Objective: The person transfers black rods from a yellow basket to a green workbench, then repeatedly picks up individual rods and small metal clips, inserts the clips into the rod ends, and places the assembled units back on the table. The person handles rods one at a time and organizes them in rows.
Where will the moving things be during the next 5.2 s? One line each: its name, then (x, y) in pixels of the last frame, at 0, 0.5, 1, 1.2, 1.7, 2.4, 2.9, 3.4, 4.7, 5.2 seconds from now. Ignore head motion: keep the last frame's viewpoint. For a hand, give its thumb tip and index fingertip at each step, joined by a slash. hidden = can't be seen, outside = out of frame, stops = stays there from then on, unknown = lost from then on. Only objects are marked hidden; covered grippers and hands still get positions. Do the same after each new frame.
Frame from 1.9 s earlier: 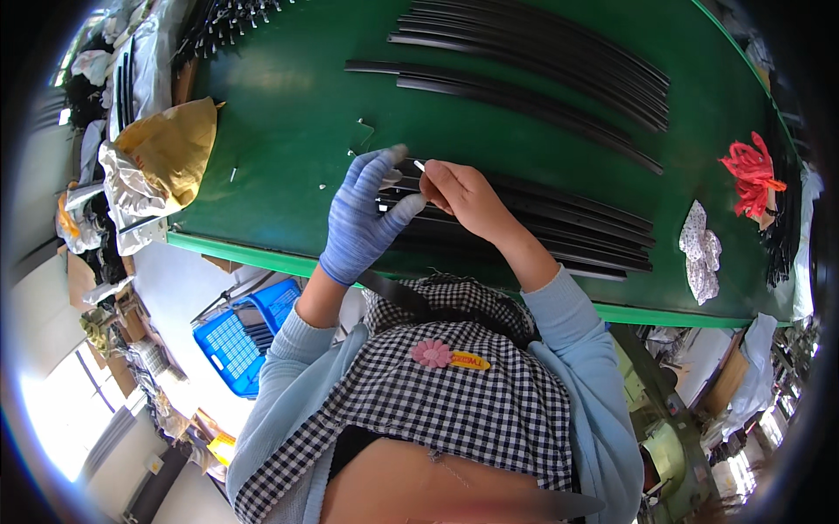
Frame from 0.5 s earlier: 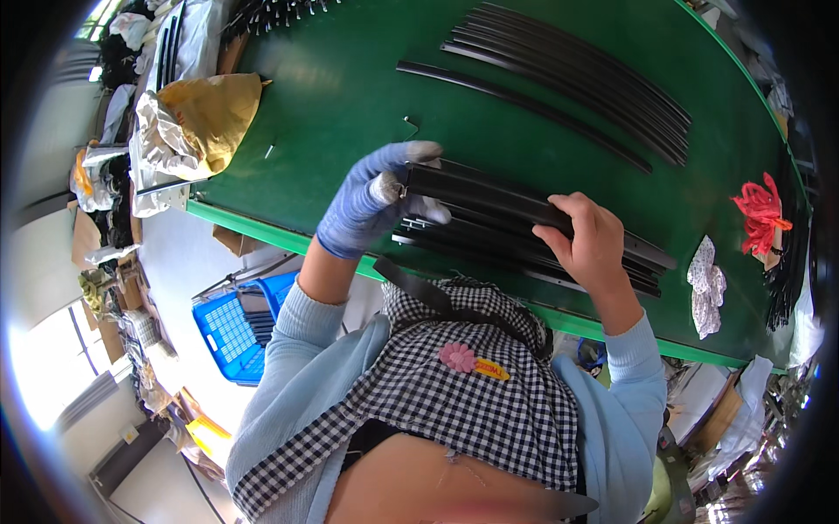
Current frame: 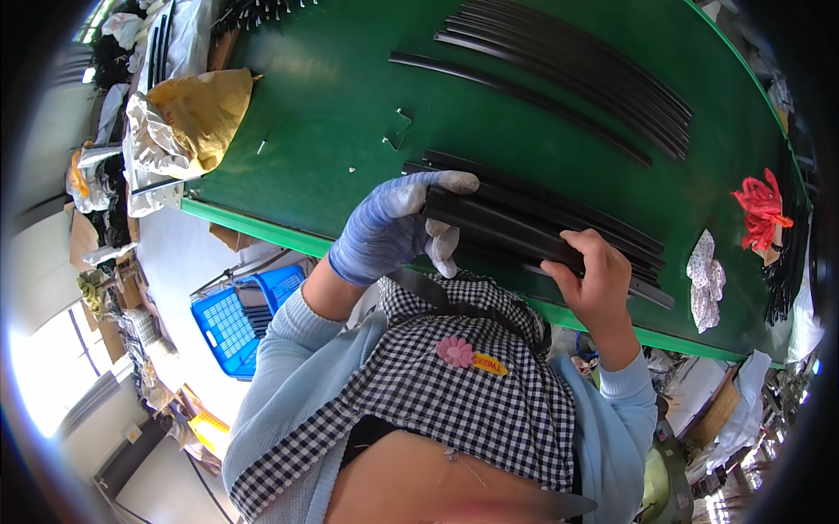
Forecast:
long black rod: (557, 249) (558, 229) (553, 181) (554, 178) (554, 178) (554, 178) hidden hidden hidden hidden
long black rod: (527, 96) (527, 96) (527, 96) (527, 96) (527, 96) (527, 96) (533, 91) (544, 143) (538, 256) (536, 259)
small metal clip: (391, 143) (391, 143) (388, 135) (394, 136) (412, 139) (445, 146) (431, 150) (348, 120) (409, 204) hidden
left hand: (408, 184)/(464, 185) (393, 153)/(418, 146) (400, 137)/(389, 131) (386, 132)/(380, 128) (396, 137)/(389, 133) (441, 156)/(437, 143) (415, 142)/(433, 134) (325, 122)/(342, 105) (388, 191)/(456, 189) (400, 194)/(446, 192)
right hand: (535, 266)/(567, 235) (533, 237)/(559, 215) (504, 174)/(514, 158) (502, 165)/(510, 150) (460, 148)/(460, 145) (453, 140)/(443, 142) (473, 100)/(486, 86) (544, 157)/(566, 138) (551, 283)/(573, 256) (552, 293)/(574, 270)

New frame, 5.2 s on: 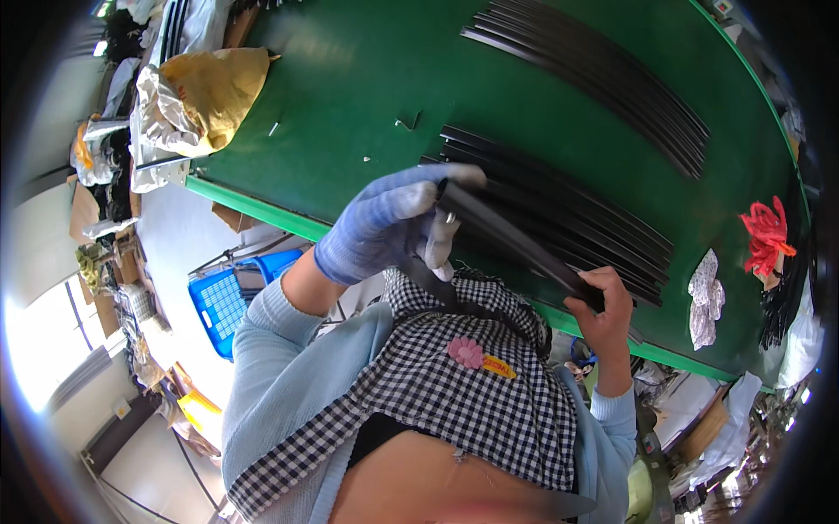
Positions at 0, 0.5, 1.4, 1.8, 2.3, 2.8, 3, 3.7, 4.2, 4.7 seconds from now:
long black rod: (551, 266) (542, 285) hidden hidden hidden hidden hidden hidden hidden hidden
long black rod: hidden hidden hidden (594, 90) (594, 90) (594, 90) (594, 90) (622, 180) (673, 231) (586, 287)
small metal clip: (408, 123) (408, 123) (400, 125) (482, 171) (463, 54) (485, 159) (459, 116) (483, 202) (458, 153) (444, 91)
left hand: (422, 189)/(466, 191) (426, 278)/(416, 264) (393, 131)/(389, 123) (483, 182)/(481, 162) (468, 52)/(456, 49) (480, 160)/(484, 149) (472, 132)/(464, 114) (480, 223)/(494, 186) (432, 143)/(461, 135) (399, 98)/(433, 69)
right hand: (559, 299)/(582, 277) (562, 319)/(576, 288) (527, 198)/(535, 188) (502, 146)/(491, 176) (576, 119)/(557, 116) (638, 141)/(630, 151) (635, 144)/(631, 152) (667, 185)/(657, 171) (735, 232)/(729, 209) (603, 280)/(588, 298)

